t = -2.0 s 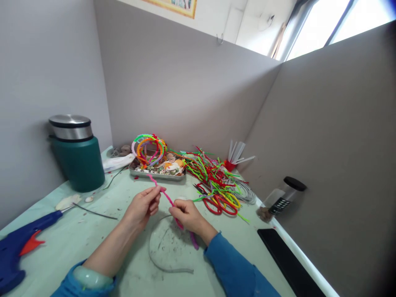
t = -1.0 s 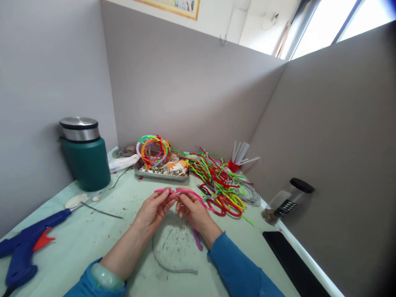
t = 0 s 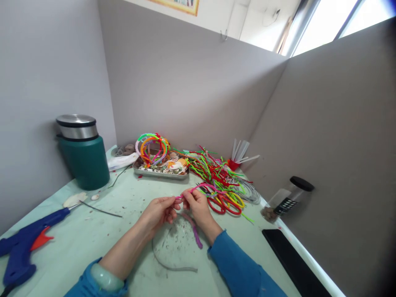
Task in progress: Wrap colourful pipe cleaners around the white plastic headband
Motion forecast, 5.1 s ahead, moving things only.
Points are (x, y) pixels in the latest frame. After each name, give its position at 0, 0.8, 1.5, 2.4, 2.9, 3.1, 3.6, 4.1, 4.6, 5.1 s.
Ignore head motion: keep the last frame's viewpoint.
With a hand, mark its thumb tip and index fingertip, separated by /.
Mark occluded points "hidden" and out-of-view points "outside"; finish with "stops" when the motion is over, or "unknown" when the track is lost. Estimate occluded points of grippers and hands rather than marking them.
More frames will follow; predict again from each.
white plastic headband, partly wrapped in purple and pale pink: (166, 221) (166, 221) (166, 221) (178, 215) (177, 212) (176, 212) (177, 212) (180, 210) (180, 206) (177, 197)
hot pink pipe cleaner: (194, 189) (193, 186) (192, 188) (191, 185) (189, 186) (189, 187) (188, 186) (188, 186) (173, 190) (178, 199)
left hand: (178, 199)/(181, 201) (183, 202)/(186, 209) (182, 203)/(178, 210) (176, 213)/(175, 214) (173, 210)/(178, 212) (174, 209)/(174, 218) (180, 211)/(178, 216) (182, 209)/(180, 214) (183, 208)/(186, 205) (178, 197)/(180, 200)
right hand: (185, 191)/(183, 196) (189, 189)/(187, 198) (183, 197)/(182, 200) (182, 199)/(184, 204) (182, 204)/(183, 207) (181, 206)/(181, 208) (180, 206)/(181, 208) (184, 201)/(186, 207) (181, 203)/(183, 210) (180, 205)/(175, 200)

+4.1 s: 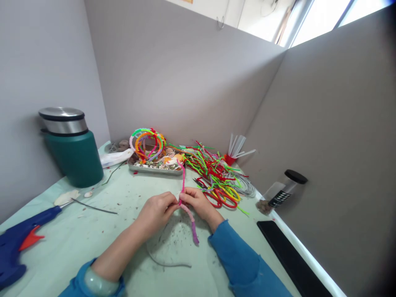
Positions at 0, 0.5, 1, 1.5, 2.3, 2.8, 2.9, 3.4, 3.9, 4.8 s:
white plastic headband, partly wrapped in purple and pale pink: (176, 205) (176, 201) (172, 192) (169, 194) (168, 203) stops
hot pink pipe cleaner: (184, 181) (169, 185) (174, 195) (162, 233) (159, 244) (156, 244) (157, 243) (157, 242) (157, 232) (151, 226)
left hand: (178, 204)/(176, 209) (179, 203)/(182, 200) (174, 193)/(176, 195) (174, 191)/(172, 197) (173, 206)/(171, 203) (175, 205)/(171, 201) (172, 207)/(171, 201) (168, 205)/(171, 204) (171, 202)/(172, 205) (174, 195)/(169, 207)
right hand: (180, 196)/(183, 202) (178, 198)/(179, 206) (176, 200)/(171, 195) (174, 201)/(177, 207) (173, 204)/(173, 203) (174, 204)/(173, 204) (174, 204)/(173, 204) (174, 203)/(175, 204) (174, 203)/(175, 204) (174, 202)/(173, 201)

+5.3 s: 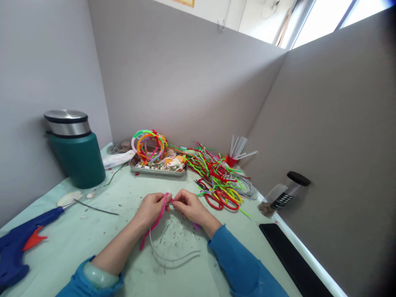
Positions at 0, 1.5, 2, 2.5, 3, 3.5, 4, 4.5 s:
hot pink pipe cleaner: (155, 224) (159, 222) (159, 218) (160, 177) (149, 188) (140, 208) (138, 210) (136, 214)
left hand: (173, 195)/(169, 209) (173, 193)/(165, 207) (171, 193)/(167, 205) (172, 198)/(174, 197) (169, 198)/(174, 198) (172, 198)/(174, 201) (171, 203)/(172, 200) (175, 200)/(173, 205)

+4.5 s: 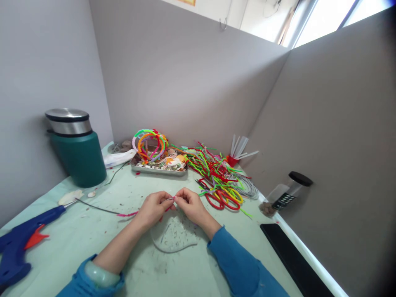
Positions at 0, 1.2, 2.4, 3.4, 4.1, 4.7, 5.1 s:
hot pink pipe cleaner: (137, 213) (161, 219) (164, 223) (176, 197) (174, 194) (159, 204) (168, 195)
left hand: (176, 199)/(174, 204) (173, 198)/(174, 201) (178, 205)/(175, 203) (178, 200)/(176, 209) (179, 194)/(183, 194) (170, 191)/(176, 197) (168, 191)/(176, 189)

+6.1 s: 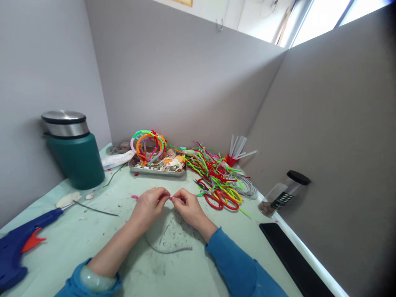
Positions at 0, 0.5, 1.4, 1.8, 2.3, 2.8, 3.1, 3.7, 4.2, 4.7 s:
white plastic headband, partly wrapped in purple and pale pink: (168, 199) (163, 204) (170, 196) (170, 194) (168, 190) (168, 190) (164, 183) (163, 190) (164, 194) (159, 192)
hot pink pipe cleaner: (153, 197) (155, 211) (155, 196) (155, 195) (170, 189) (165, 214) (169, 197) (172, 205) (171, 200) (156, 212)
left hand: (167, 197)/(170, 199) (171, 198)/(169, 199) (172, 197)/(176, 194) (171, 195)/(173, 195) (171, 188)/(174, 189) (173, 189)/(174, 190) (166, 184)/(167, 184) (168, 188)/(167, 193) (169, 195)/(171, 190) (168, 192)/(166, 194)
right hand: (174, 199)/(174, 202) (172, 201)/(173, 204) (176, 195)/(177, 199) (180, 190)/(176, 196) (171, 201)/(168, 190) (163, 210)/(162, 208) (168, 200)/(165, 201) (170, 201)/(165, 199) (172, 198)/(166, 195) (178, 191)/(172, 196)

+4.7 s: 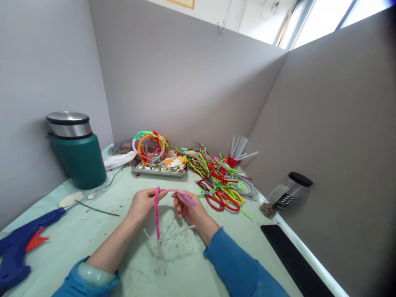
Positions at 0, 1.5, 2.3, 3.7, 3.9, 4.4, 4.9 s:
white plastic headband, partly wrapped in purple and pale pink: (160, 192) (165, 204) (167, 207) hidden (165, 193) (165, 195) (162, 201)
hot pink pipe cleaner: (157, 212) (153, 221) (180, 186) (186, 194) (183, 198) (180, 197) (167, 214)
left hand: (169, 192)/(167, 194) (175, 203)/(167, 214) (176, 209)/(174, 211) unknown
right hand: (179, 192)/(173, 197) (171, 201)/(168, 198) (179, 194)/(180, 196) (173, 201)/(168, 199) (171, 204)/(167, 202) (173, 201)/(166, 195) (179, 194)/(176, 194)

